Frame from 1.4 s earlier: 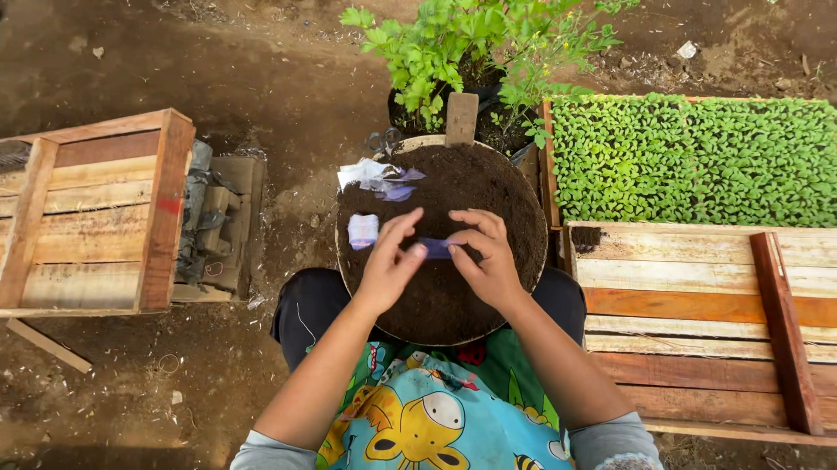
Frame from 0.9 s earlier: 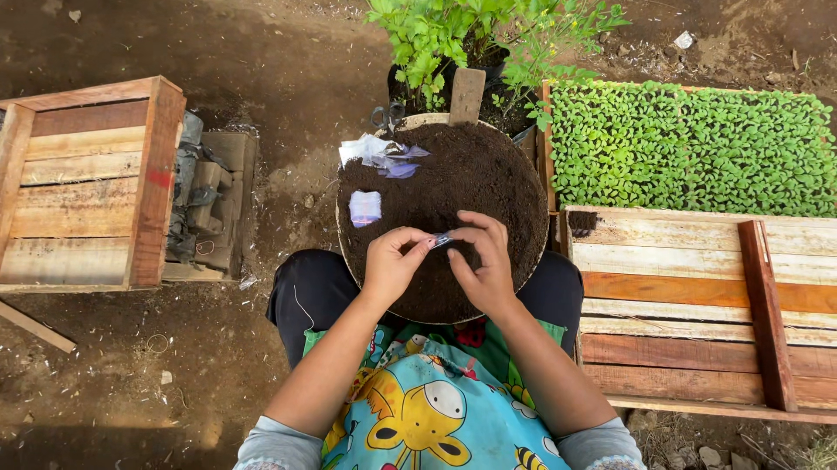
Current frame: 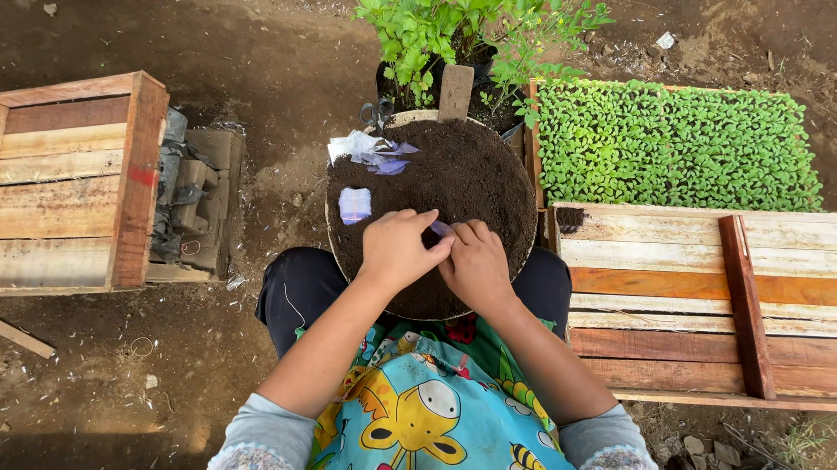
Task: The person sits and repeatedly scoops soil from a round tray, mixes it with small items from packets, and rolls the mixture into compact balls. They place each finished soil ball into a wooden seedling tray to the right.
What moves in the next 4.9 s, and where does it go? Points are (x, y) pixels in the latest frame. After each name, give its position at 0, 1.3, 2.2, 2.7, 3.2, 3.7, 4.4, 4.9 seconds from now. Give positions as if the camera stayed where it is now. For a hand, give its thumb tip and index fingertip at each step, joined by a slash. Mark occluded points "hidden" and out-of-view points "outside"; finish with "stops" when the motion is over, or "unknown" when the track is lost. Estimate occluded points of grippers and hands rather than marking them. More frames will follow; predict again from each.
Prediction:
small clear plastic seedling bag: (441, 230) (450, 220) (443, 209) (441, 212) (436, 208) (503, 214) (583, 225) hidden
small clear plastic seedling bag: hidden hidden hidden hidden hidden hidden (399, 150) (433, 177)
left hand: (445, 238)/(435, 215) (440, 207)/(440, 204) (441, 208)/(444, 197) (443, 208)/(445, 206) (431, 212)/(438, 208) (417, 170)/(429, 151) (388, 155)/(387, 148) (425, 185)/(429, 184)
right hand: (443, 251)/(444, 233) (509, 171)/(488, 161) (472, 146)/(466, 160) (478, 175)/(471, 179) (446, 222)/(449, 190) (488, 223)/(495, 197) (581, 228)/(588, 231) (570, 195)/(580, 173)

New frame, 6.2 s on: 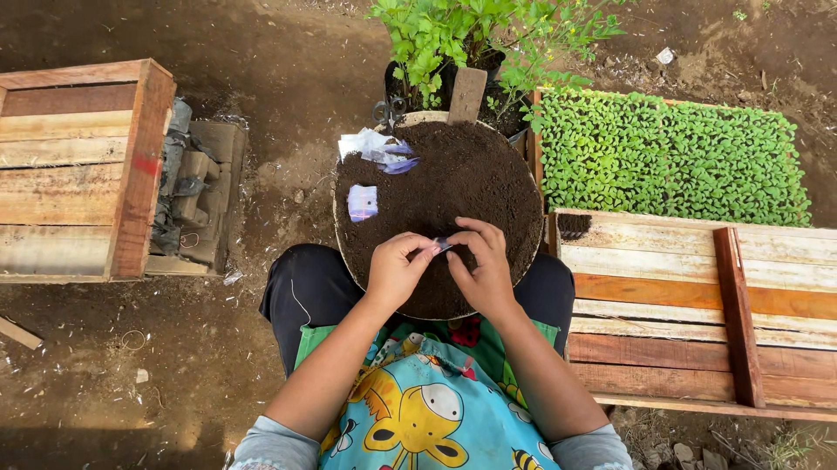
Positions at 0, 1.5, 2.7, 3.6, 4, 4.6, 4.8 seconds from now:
small clear plastic seedling bag: (441, 244) (446, 206) (454, 192) (468, 192) (457, 197) (449, 201) (448, 199)
left hand: (435, 247)/(438, 246) (429, 205)/(430, 207) (455, 194)/(455, 182) (459, 187)/(463, 185) (449, 202)/(452, 190) (443, 200)/(450, 194) (444, 201)/(448, 195)
right hand: (454, 251)/(449, 241) (511, 193)/(511, 181) (485, 124)/(478, 142) (531, 127)/(507, 128) (482, 127)/(475, 144) (476, 190)/(477, 184) (485, 175)/(477, 185)

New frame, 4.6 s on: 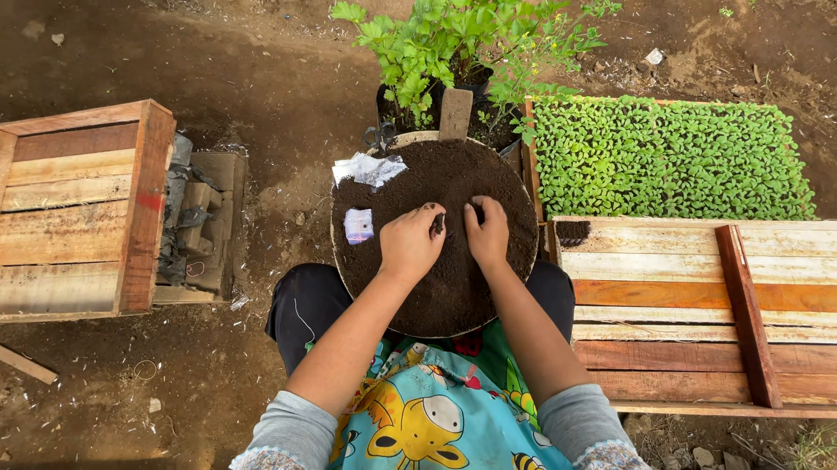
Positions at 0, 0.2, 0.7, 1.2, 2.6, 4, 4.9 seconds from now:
small clear plastic seedling bag: (438, 225) (436, 223) (429, 222) (468, 227) hidden (591, 228) (591, 228)
small clear plastic seedling bag: hidden hidden hidden hidden (349, 169) (438, 246) (434, 257)
left hand: (437, 219)/(443, 213) (437, 220)/(441, 214) (425, 225)/(430, 217) (435, 215)/(439, 201) (356, 167)/(355, 163) (434, 254)/(434, 255) (433, 269)/(426, 270)
right hand: (470, 205)/(471, 199) (476, 191)/(470, 202) (445, 217)/(446, 196) (453, 240)/(453, 213) (578, 225)/(592, 212) (470, 249)/(464, 242) (450, 271)/(443, 252)

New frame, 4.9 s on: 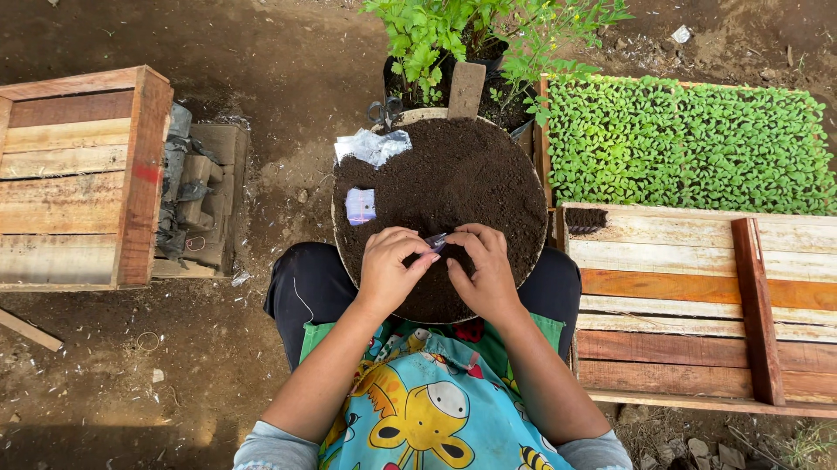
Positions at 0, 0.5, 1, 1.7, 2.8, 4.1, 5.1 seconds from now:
small clear plastic seedling bag: (437, 243) (431, 253) (423, 214) (395, 218) (465, 216) (448, 211) (559, 217)
left hand: (435, 255)/(428, 256) (430, 248)/(431, 251) (415, 214)/(415, 199) (378, 213)/(382, 216) (448, 209)/(450, 209) (449, 208)/(450, 200) (382, 136)/(381, 127)
right hand: (453, 258)/(447, 239) (430, 286)/(421, 267) (432, 255)/(429, 221) (425, 223)/(421, 198) (500, 137)/(470, 140) (491, 147)/(484, 158) (541, 222)/(556, 202)

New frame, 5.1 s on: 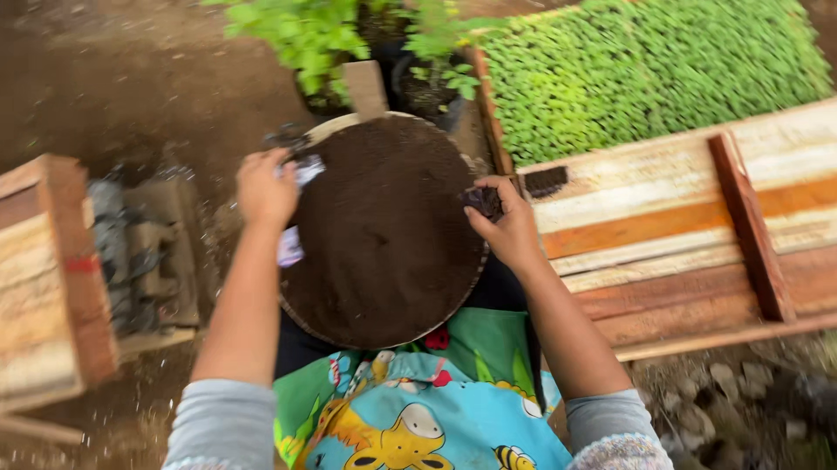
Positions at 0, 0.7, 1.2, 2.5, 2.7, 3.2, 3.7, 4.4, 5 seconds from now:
small clear plastic seedling bag: (483, 201) (569, 167) (558, 167) stops
small clear plastic seedling bag: hidden (255, 192) (261, 181) (360, 257) (361, 273) (363, 276) (368, 247) (368, 242) (386, 228)
left hand: (289, 164)/(285, 154) (240, 188)/(238, 188) (238, 180)/(238, 181) (353, 254)/(355, 255) (363, 260)/(361, 262) (361, 268)/(365, 265) (360, 250)/(354, 233) (348, 237)/(347, 226) (380, 231)/(378, 227)
right hand: (470, 209)/(478, 183) (561, 175)/(568, 172) (547, 172)/(561, 163) (373, 248)/(371, 246) (372, 266)/(355, 262) (375, 292)/(364, 282) (378, 295)/(369, 254) (418, 167)/(404, 161) (376, 147)/(360, 140)

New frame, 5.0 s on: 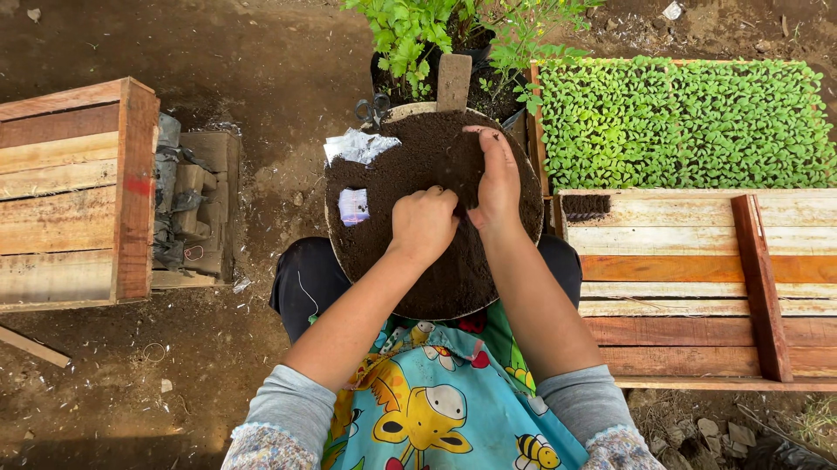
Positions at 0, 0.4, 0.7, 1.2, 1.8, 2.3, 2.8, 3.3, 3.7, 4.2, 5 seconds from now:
small clear plastic seedling bag: (458, 213) (448, 212) (446, 213) (446, 213) (458, 217) (589, 212) (609, 204) (599, 204) (608, 201) stops
small clear plastic seedling bag: hidden hidden hidden hidden hidden hidden hidden hidden (332, 151) (377, 146) (414, 188)
left hand: (449, 215)/(449, 210) (442, 212)/(446, 204) (446, 208)/(448, 202) (446, 206)/(449, 201) (450, 219)/(459, 213) (449, 216)/(454, 203) (394, 191)/(398, 174) (343, 183)/(352, 163) (330, 160)/(327, 144) (372, 156)/(369, 155) (404, 191)/(409, 187)
right hand: (482, 135)/(467, 126) (471, 148)/(472, 163) (479, 184)/(486, 167) (502, 150)/(486, 157) (456, 238)/(462, 194) (566, 216)/(583, 201) (603, 210)/(605, 211) (593, 212)/(605, 198) (575, 233)/(589, 218) (553, 256)/(563, 234) (420, 188)/(416, 185)

